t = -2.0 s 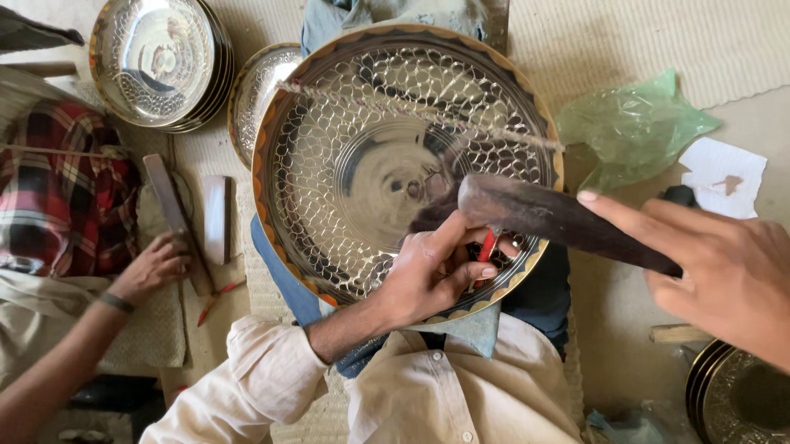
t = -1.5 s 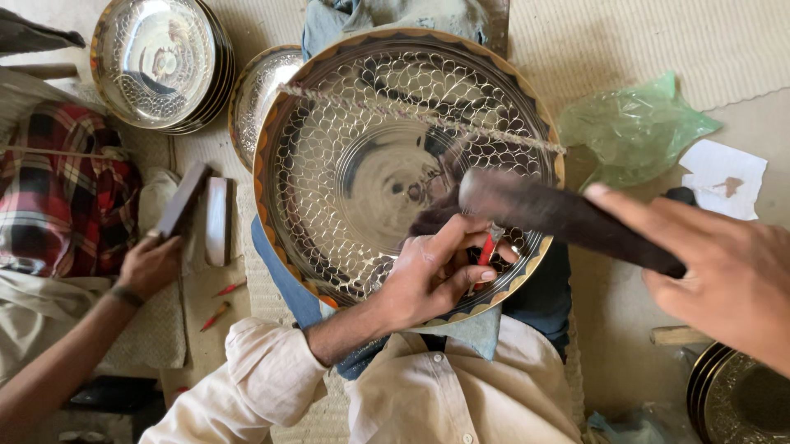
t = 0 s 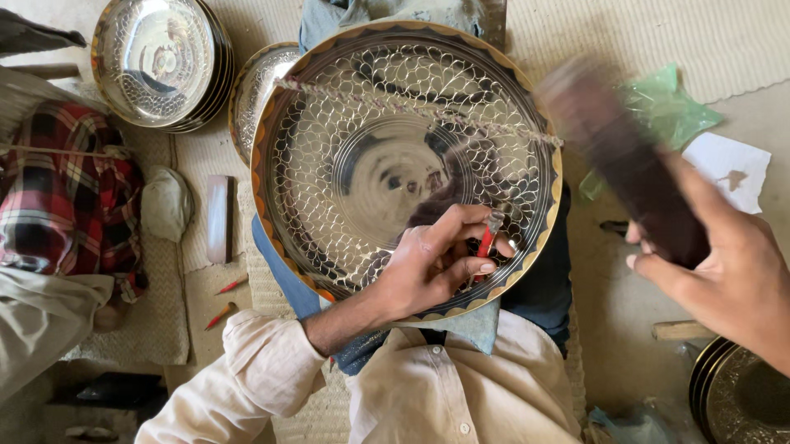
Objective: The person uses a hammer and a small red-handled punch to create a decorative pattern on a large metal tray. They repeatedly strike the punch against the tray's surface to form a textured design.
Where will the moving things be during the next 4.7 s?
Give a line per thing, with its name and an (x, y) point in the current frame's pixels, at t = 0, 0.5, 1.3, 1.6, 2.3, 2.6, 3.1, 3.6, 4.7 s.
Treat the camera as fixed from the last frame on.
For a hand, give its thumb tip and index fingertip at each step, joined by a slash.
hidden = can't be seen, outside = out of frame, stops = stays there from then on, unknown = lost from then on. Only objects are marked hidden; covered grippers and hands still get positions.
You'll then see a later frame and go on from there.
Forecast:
dark wooden mallet: (627, 166) (639, 149) (578, 209) (641, 149) (578, 216) (678, 258) (747, 225) (635, 180) (669, 161)
left hand: (487, 262)/(488, 217) (488, 265)/(491, 218) (487, 264)/(491, 217) (487, 261)/(495, 216) (483, 255)/(490, 210) (493, 258)/(500, 206) (493, 268)/(509, 223) stops
right hand: (633, 256)/(637, 159) (627, 257)/(615, 160) (640, 259)/(611, 179) (637, 253)/(643, 154) (622, 273)/(623, 190) (567, 271)/(646, 227) (662, 276)/(706, 250) (621, 273)/(628, 182) (623, 273)/(633, 184)

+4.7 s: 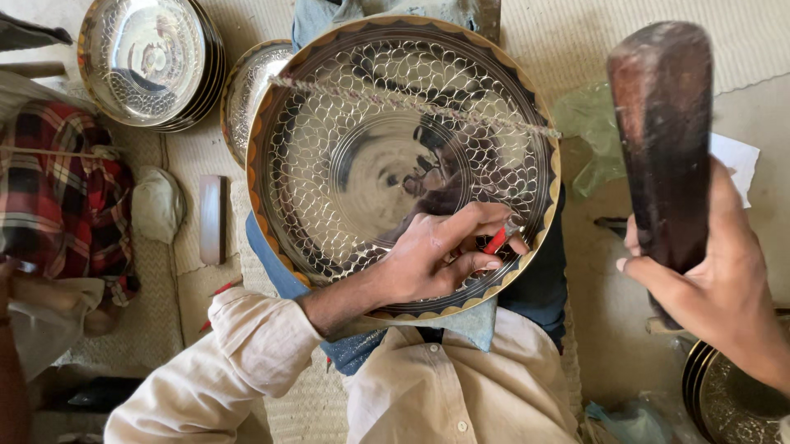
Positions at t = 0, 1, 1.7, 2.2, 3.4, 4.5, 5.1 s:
dark wooden mallet: (667, 154) (712, 152) (612, 157) (592, 168) (687, 142) (689, 229) (740, 195)
red-handled punch: (499, 239) (496, 235) (498, 231) (497, 233) (496, 234) (471, 207) (481, 226)
left hand: (495, 258)/(510, 215) (488, 256)/(506, 212) (497, 253)/(505, 205) (490, 255)/(503, 209) (492, 257)/(504, 210) (475, 230)/(475, 179) (484, 251)/(487, 198)
right hand: (621, 266)/(631, 178) (680, 235)/(722, 190) (630, 241)/(648, 144) (619, 245)/(626, 157) (637, 244)/(656, 156) (589, 263)/(637, 244) (638, 263)/(698, 237)

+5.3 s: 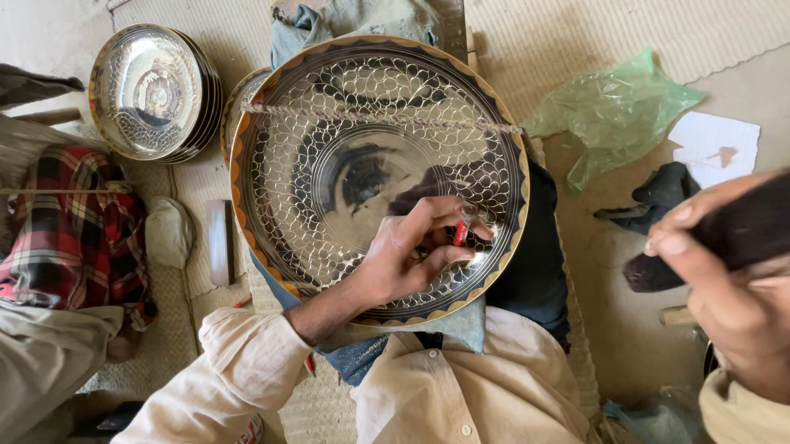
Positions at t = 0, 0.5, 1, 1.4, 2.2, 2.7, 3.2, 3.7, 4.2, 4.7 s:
dark wooden mallet: (734, 232) (539, 196) (545, 182) (560, 187) (566, 204) (531, 200) (529, 190) (650, 103) (560, 130) (526, 173)
right hand: (657, 237)/(677, 232) (605, 239)/(557, 167) (597, 232)/(568, 152) (618, 240)/(577, 160) (639, 251)/(596, 173) (612, 234)/(569, 174) (595, 231)/(557, 160) (593, 212)/(631, 120) (577, 218)/(579, 144) (589, 220)/(585, 165)

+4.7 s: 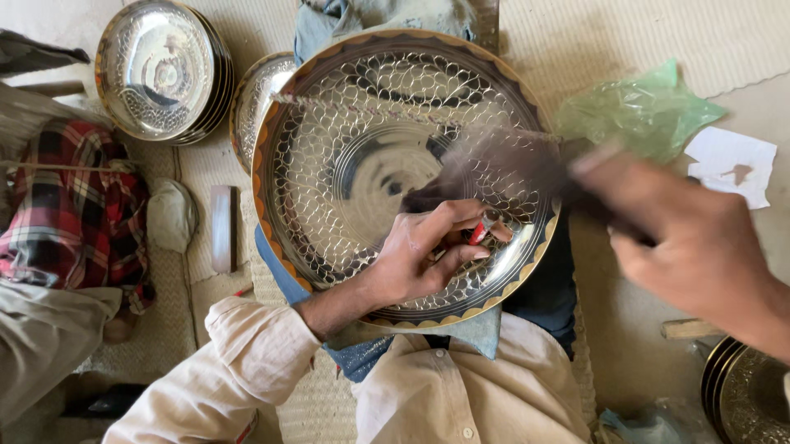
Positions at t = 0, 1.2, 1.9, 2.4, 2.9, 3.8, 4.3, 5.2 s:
dark wooden mallet: (549, 179) (667, 232) (661, 175) (557, 205) (592, 173) (605, 162) (561, 211) (560, 194)
left hand: (479, 253)/(488, 211) (475, 245)/(479, 202) (480, 249)/(482, 207) (479, 251)/(486, 213) (476, 250)/(484, 207) (480, 247)/(484, 209) (474, 251)/(493, 214) (465, 244)/(489, 207)
right hand: (610, 230)/(613, 174) (563, 260)/(631, 225) (626, 253)/(647, 217) (629, 247)/(623, 165) (631, 243)/(629, 165) (622, 245)/(614, 158) (635, 241)/(619, 166) (628, 240)/(626, 151)

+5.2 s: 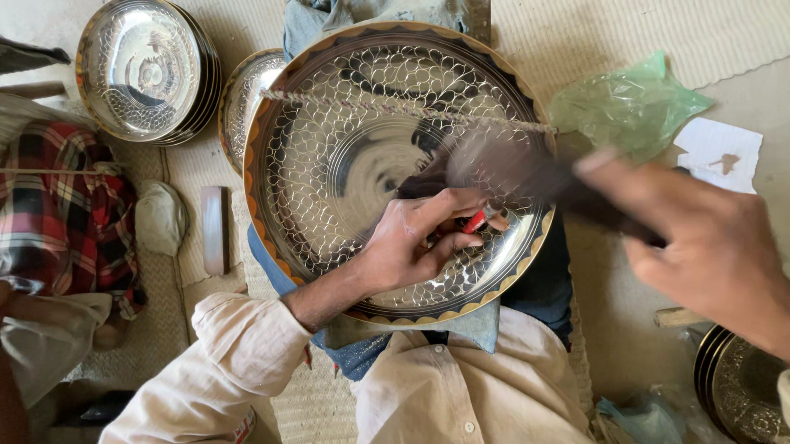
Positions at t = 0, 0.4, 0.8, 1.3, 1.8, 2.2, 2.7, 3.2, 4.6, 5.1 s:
dark wooden mallet: (555, 185) (615, 134) (591, 159) (630, 126) (678, 100) (613, 161) (721, 224) (570, 200) (621, 144) (610, 150)
red-handled punch: (478, 220) (475, 218) (475, 216) (476, 217) (470, 215) (464, 208) (477, 216) stops
right hand: (623, 229)/(621, 140) (625, 227)/(617, 137) (616, 237)/(612, 142) (615, 235)/(612, 138) (625, 224)/(633, 183) (638, 222)/(666, 173) (654, 231)/(677, 233) (626, 244)/(631, 173) (621, 232)/(628, 133) (620, 230)/(623, 130)

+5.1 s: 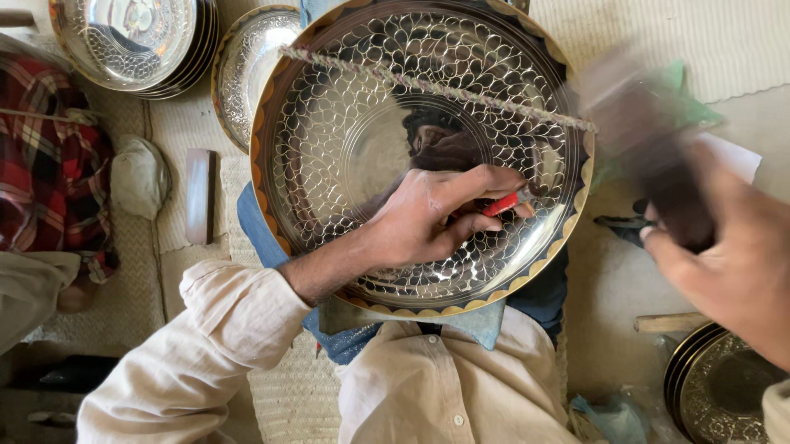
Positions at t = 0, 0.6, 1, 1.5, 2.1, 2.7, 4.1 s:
dark wooden mallet: (648, 154) (674, 146) (655, 159) (670, 155) (611, 158) (581, 162) (605, 180)
red-handled punch: (504, 203) (502, 209) (503, 210) (502, 197) (496, 183) (493, 186) (500, 191)
left hand: (483, 220)/(521, 182) (482, 218)/(522, 182) (491, 220)/(526, 183) (490, 214)/(511, 171) (497, 205)/(498, 161) (495, 205)/(504, 162) (493, 212)/(510, 167)
right hand: (643, 236)/(670, 134) (650, 239)/(667, 147) (648, 239)/(673, 142) (655, 234)/(688, 178) (675, 206)/(672, 131) (664, 203)/(633, 114) (669, 230)/(655, 141)

